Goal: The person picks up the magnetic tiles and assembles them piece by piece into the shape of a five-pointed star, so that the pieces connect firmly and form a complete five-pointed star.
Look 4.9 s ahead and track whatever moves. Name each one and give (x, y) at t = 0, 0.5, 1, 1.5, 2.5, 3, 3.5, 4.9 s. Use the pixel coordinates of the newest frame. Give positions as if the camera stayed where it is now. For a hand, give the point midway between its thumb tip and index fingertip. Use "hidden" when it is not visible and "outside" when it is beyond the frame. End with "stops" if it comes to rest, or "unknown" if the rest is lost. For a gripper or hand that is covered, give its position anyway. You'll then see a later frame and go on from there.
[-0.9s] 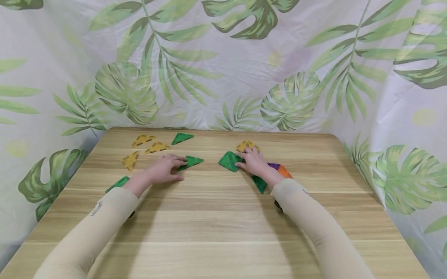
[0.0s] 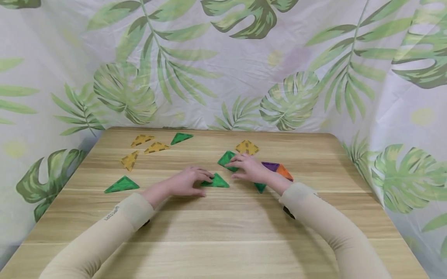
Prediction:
green triangular magnetic tile: (217, 181) (218, 184) (227, 188) (231, 188) (231, 185) (231, 185) (230, 185) (228, 180)
green triangular magnetic tile: (180, 137) (180, 137) (180, 137) (181, 138) (183, 150) (187, 159) (192, 165) (205, 180)
left hand: (202, 187) (195, 167) (178, 145) (171, 144) (173, 160) (179, 172) (183, 167) (200, 178)
right hand: (221, 171) (215, 184) (222, 188) (227, 189) (225, 186) (225, 186) (224, 185) (219, 179)

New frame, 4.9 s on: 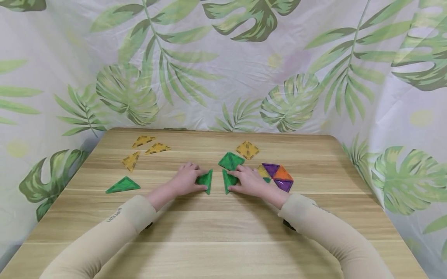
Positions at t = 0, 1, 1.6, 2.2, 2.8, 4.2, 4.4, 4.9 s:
green triangular magnetic tile: (228, 181) (230, 183) (234, 187) (238, 187) (238, 187) (239, 189) stops
green triangular magnetic tile: (206, 181) (220, 184) (225, 188) (228, 189) (228, 189) (229, 191) stops
yellow triangular magnetic tile: (158, 148) (158, 148) (158, 148) (159, 148) (168, 151) (209, 171) stops
left hand: (201, 179) (206, 176) (163, 152) (148, 155) (158, 160) (193, 176) (191, 169) (158, 146)
right hand: (219, 180) (220, 181) (226, 184) (229, 185) (229, 184) (230, 186) (224, 182) (206, 172)

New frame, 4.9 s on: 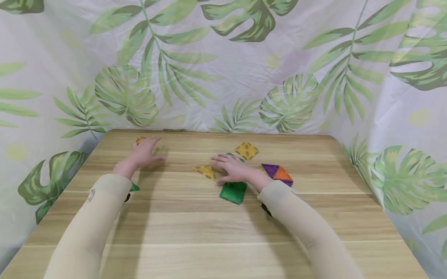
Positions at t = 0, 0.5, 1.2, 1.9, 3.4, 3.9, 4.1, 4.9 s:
yellow triangular magnetic tile: (129, 163) (129, 163) (134, 162) (161, 162) (194, 171) (203, 173) stops
left hand: (157, 147) (138, 150) (131, 159) (156, 161) (189, 170) (198, 174) (196, 172) (142, 149)

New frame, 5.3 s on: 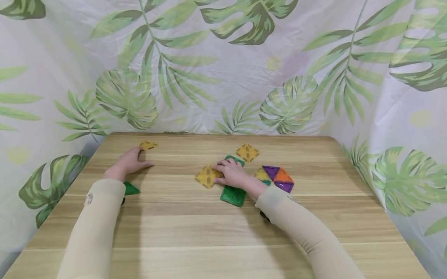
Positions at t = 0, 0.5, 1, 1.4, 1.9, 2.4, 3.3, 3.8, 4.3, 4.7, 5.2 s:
green triangular magnetic tile: (131, 189) (131, 189) (131, 189) (131, 189) (131, 189) (131, 189) (131, 189) (125, 191) (137, 187) (152, 188) (162, 187)
yellow triangular magnetic tile: (213, 177) (211, 173) (208, 168) (207, 164) stops
yellow triangular magnetic tile: (203, 177) (202, 173) (199, 168) (198, 164) stops
yellow triangular magnetic tile: (147, 146) (157, 151) (164, 159) (168, 162) (173, 166) (188, 178) (198, 183) (205, 187) stops
left hand: (141, 155) (147, 160) (153, 166) (156, 169) (160, 173) (173, 183) (156, 171) (130, 178) (136, 182) (150, 181) (156, 183)
right hand: (204, 173) (203, 170) (200, 165) (200, 161) (201, 161) (199, 172) (197, 188) (203, 189) (199, 184) stops

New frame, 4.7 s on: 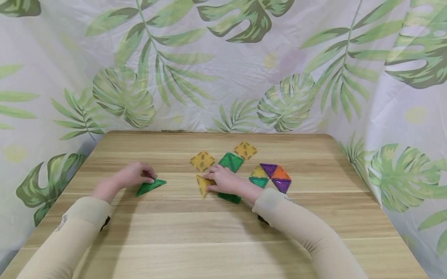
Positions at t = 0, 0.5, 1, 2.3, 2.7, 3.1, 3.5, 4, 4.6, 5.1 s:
green triangular magnetic tile: (149, 186) (159, 185) (170, 185) (189, 186) (187, 183) stops
yellow triangular magnetic tile: (203, 184) (203, 185) (205, 185) (202, 186) (198, 177) stops
left hand: (148, 180) (154, 182) (164, 182) (184, 183) (201, 168) (233, 169) (247, 174) (248, 176) (247, 178) (248, 180)
right hand: (196, 183) (196, 182) (196, 182) (196, 182) (226, 172) (262, 167) (274, 176) (271, 178) (271, 178) (270, 184)

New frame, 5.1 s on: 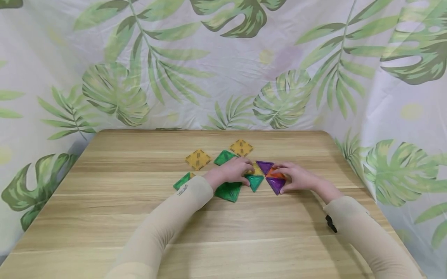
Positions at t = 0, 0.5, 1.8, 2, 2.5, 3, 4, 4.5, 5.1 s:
left hand: (244, 178) (244, 179) (242, 173) (242, 171) (235, 172) (236, 179) (236, 178) (241, 175) (240, 174)
right hand: (267, 182) (268, 182) (270, 175) (265, 173) (265, 179) (260, 174) (261, 176) (265, 176) (264, 173)

